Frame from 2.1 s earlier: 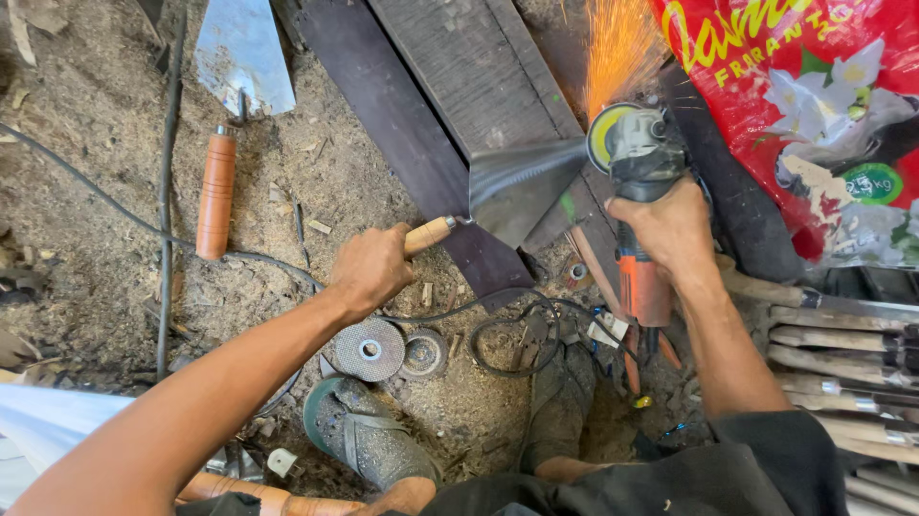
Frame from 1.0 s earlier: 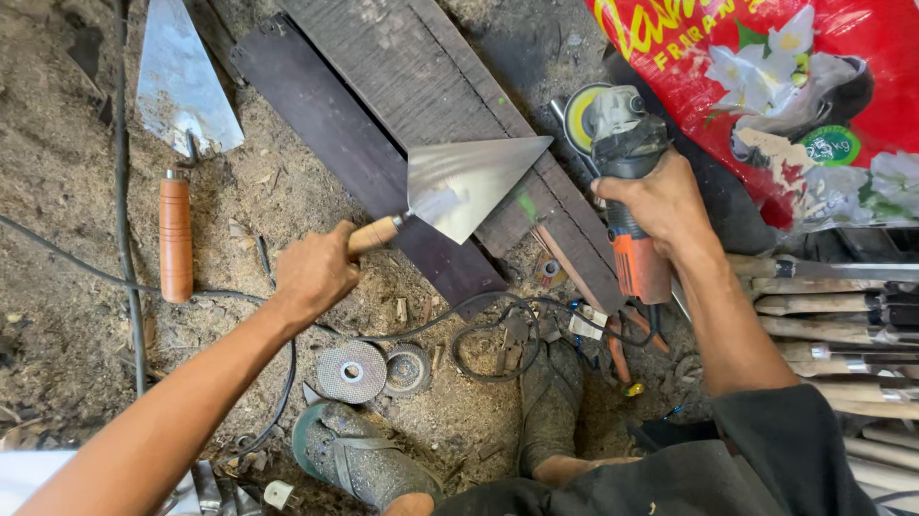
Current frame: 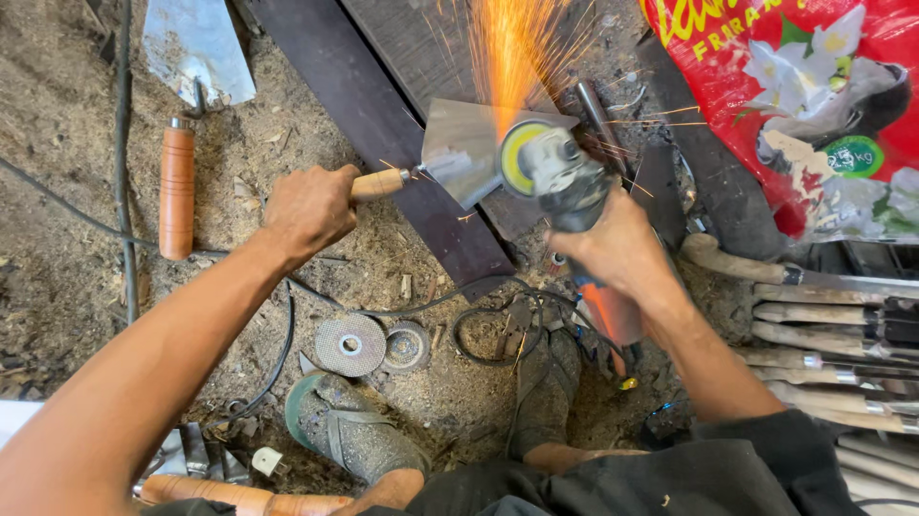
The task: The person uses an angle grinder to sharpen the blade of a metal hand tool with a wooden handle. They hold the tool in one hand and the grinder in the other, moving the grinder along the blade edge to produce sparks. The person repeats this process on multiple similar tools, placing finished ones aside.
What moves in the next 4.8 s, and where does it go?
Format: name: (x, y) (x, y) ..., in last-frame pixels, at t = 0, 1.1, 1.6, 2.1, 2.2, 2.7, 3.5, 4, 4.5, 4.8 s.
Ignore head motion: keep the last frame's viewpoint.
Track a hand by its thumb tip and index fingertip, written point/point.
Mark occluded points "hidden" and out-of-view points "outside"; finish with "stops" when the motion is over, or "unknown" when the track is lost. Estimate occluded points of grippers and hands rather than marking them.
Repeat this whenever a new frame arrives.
black and orange angle grinder: (574, 212) (617, 173) (555, 216) (534, 220) (523, 222) (612, 169) (609, 155) (579, 181) (522, 199) (595, 167)
left hand: (343, 198)/(344, 199) (346, 201)/(348, 199) (350, 203)/(346, 198) (350, 201)/(347, 204) (350, 200)/(346, 203) (355, 206)/(350, 202) (356, 208)/(354, 199) (369, 219)/(364, 200) (369, 217)/(366, 199) (375, 218)/(372, 198)
right hand: (554, 240)/(570, 201) (582, 192)/(595, 159) (532, 243)/(548, 203) (517, 252)/(537, 205) (509, 259)/(527, 208) (580, 194)/(596, 170) (578, 180)/(619, 145) (549, 207)/(580, 157) (506, 229)/(539, 188) (568, 190)/(609, 160)

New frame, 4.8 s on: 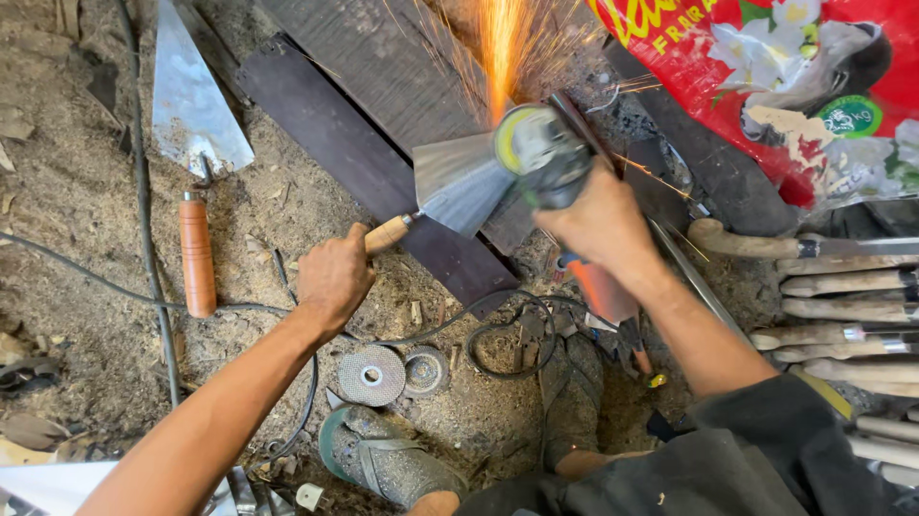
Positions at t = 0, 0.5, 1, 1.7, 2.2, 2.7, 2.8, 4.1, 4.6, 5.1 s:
black and orange angle grinder: (561, 186) (494, 231) (607, 156) (454, 251) (471, 254) (543, 235) (549, 239) (563, 236) (566, 209) (569, 225)
steel trowel with wooden handle: (425, 211) (413, 216) (417, 203) (111, 493) (155, 453) stops
steel trowel with wooden handle: (202, 165) (202, 165) (202, 165) (202, 165) (202, 165) (95, 108) (92, 84) (497, 199) (489, 200) (485, 198)
left hand: (364, 262)/(358, 242) (363, 264)/(358, 243) (359, 274)/(360, 241) outside (161, 338)/(115, 324) (113, 231)/(93, 199) (109, 210)/(89, 180) (520, 295)/(511, 277) (525, 291)/(513, 274) (528, 289)/(516, 275)
right hand: (538, 213)/(576, 177) (485, 264)/(519, 215) (575, 174)/(588, 138) (448, 262)/(445, 248) (463, 254)/(448, 235) (534, 236)/(521, 218) (542, 234)/(529, 219) (556, 264)/(597, 211) (550, 245)/(597, 195) (553, 265)/(602, 209)

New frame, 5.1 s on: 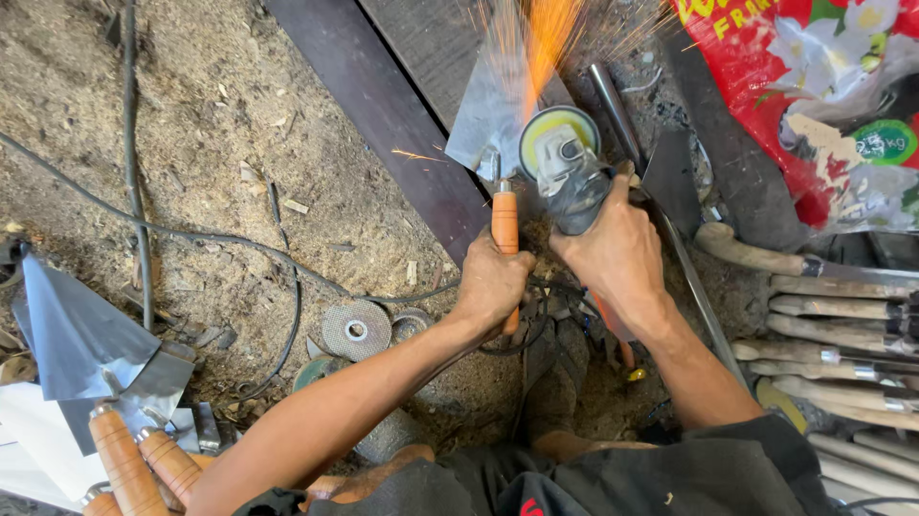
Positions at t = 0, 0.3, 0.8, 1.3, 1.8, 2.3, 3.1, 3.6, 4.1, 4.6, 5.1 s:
black and orange angle grinder: (582, 204) (589, 209) (576, 171) (569, 180) (574, 190) (563, 186) (570, 160) (581, 169) (594, 179) (549, 203) (620, 170)
steel trowel with wooden handle: (497, 162) (498, 163) (499, 167) (504, 171) (512, 187) (505, 173) (511, 168) (509, 163) (482, 164) (479, 191) (478, 192)
left hand: (528, 264)/(517, 248) (529, 265)/(519, 251) (493, 265)/(486, 248) (488, 266)/(481, 244) (450, 237)/(449, 227) (439, 143)/(437, 141) (431, 150)/(436, 145) (435, 152)/(433, 150) (395, 220)/(397, 221) (402, 258)/(402, 247) (405, 265)/(403, 250)
right hand: (559, 242)/(618, 192) (566, 243)/(628, 187) (558, 205)/(605, 156) (557, 220)/(604, 152) (562, 222)/(611, 156) (561, 221)/(599, 159) (561, 206)/(609, 133) (566, 213)/(620, 152) (567, 206)/(623, 162) (540, 238)/(595, 176) (595, 196)/(650, 165)

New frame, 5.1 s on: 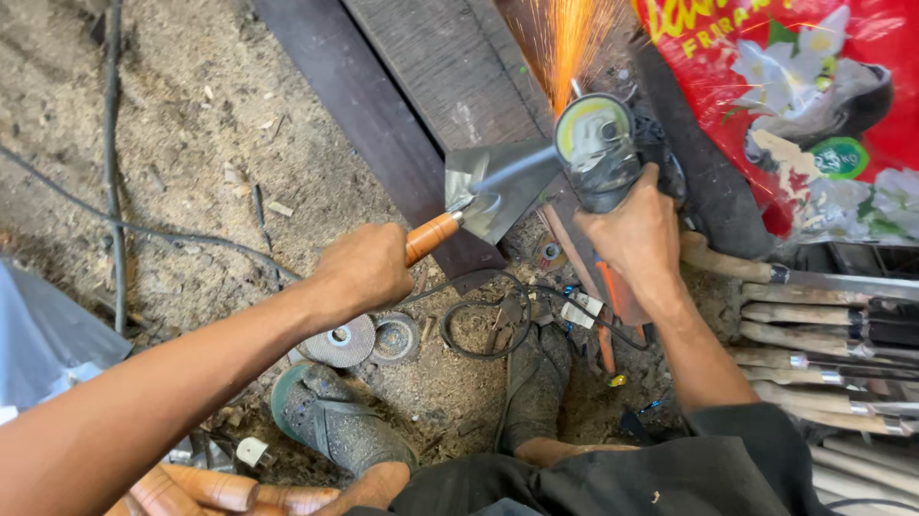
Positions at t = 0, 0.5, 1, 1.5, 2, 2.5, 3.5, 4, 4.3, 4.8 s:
black and orange angle grinder: (606, 183) (541, 202) (543, 199) (590, 188) (510, 203) (614, 172) (642, 169) (627, 178) (553, 219) (597, 189)
steel trowel with wooden handle: (468, 204) (467, 208) (466, 209) (468, 210) (465, 212) (471, 211) (481, 210) (449, 159) stops
left hand: (395, 275)/(394, 261) (410, 281)/(397, 265) (396, 281)/(397, 273) (404, 279)/(406, 269) (402, 284)/(403, 275) (408, 283)/(409, 273) (412, 282)/(413, 269) (361, 175)/(346, 173) stops
right hand: (582, 208)/(635, 179) (526, 236)/(577, 192) (523, 231)/(574, 193) (568, 215)/(619, 184) (498, 239)/(544, 186) (586, 198)/(642, 169) (615, 188)/(670, 161) (599, 206)/(637, 173) (536, 255)/(572, 210) (566, 214)/(612, 181)

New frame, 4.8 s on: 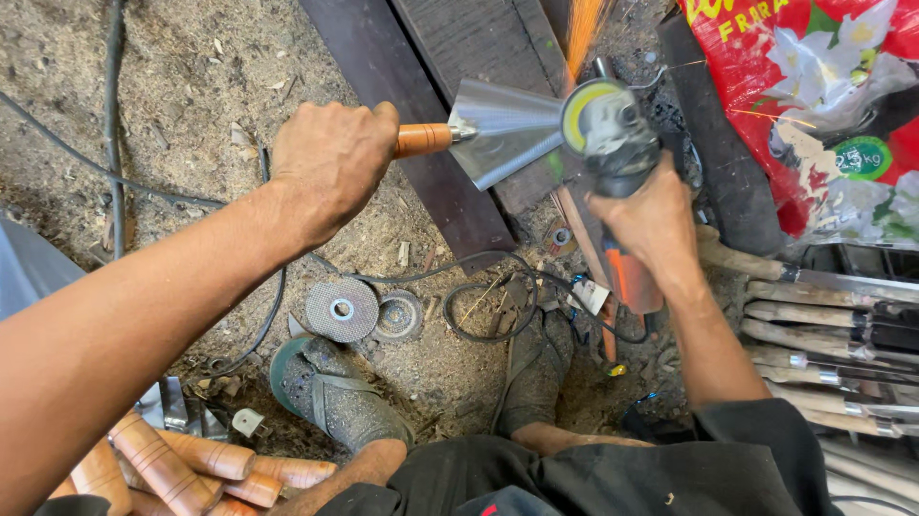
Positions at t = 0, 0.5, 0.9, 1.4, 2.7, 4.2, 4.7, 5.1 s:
black and orange angle grinder: (622, 169) (567, 203) (644, 161) (574, 192) (588, 165) (610, 171) (574, 170) (559, 177)
steel trowel with wooden handle: (467, 130) (464, 125) (465, 130) (459, 136) (476, 136) (466, 145) stops
left hand: (372, 140)/(364, 134) (364, 140)/(356, 136) (364, 145)/(361, 139) (373, 151)/(366, 147) (382, 169)/(375, 160) (373, 195)/(381, 179) (373, 202)/(385, 177) (369, 193)/(385, 180)
right hand: (587, 194)/(637, 163) (546, 237)/(582, 194) (612, 186)/(656, 151) (548, 221)/(585, 185) (567, 197)/(623, 160) (575, 198)/(593, 158) (542, 208)/(565, 174) (530, 216)/(554, 173)

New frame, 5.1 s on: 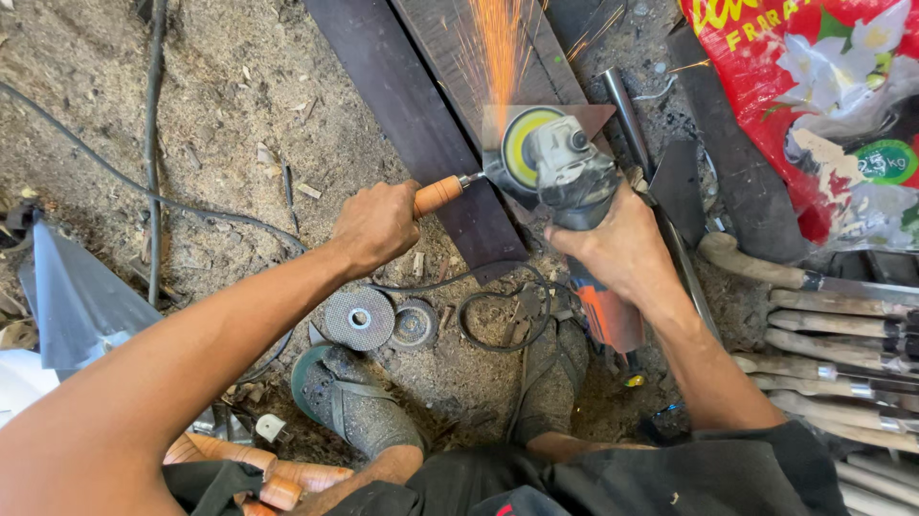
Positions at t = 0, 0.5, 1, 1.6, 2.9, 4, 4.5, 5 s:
black and orange angle grinder: (580, 201) (568, 194) (555, 206) (554, 184) (678, 169) (656, 182) (651, 193) (579, 200)
steel trowel with wooden handle: (490, 172) (488, 172) (481, 178) (485, 176) (475, 191) (484, 192) stops
left hand: (394, 214)/(409, 201) (401, 219)/(412, 195) (407, 226)/(411, 204) (403, 226)/(408, 204) (395, 225)/(405, 209) (409, 226)/(410, 208) (400, 233)/(407, 214) (390, 231)/(402, 217)
right hand: (551, 239)/(575, 197) (545, 231)/(580, 188) (534, 231)/(563, 180) (534, 223)/(569, 175) (641, 187)/(663, 161) (627, 202)/(673, 176) (613, 208)/(632, 174) (555, 234)/(580, 193)

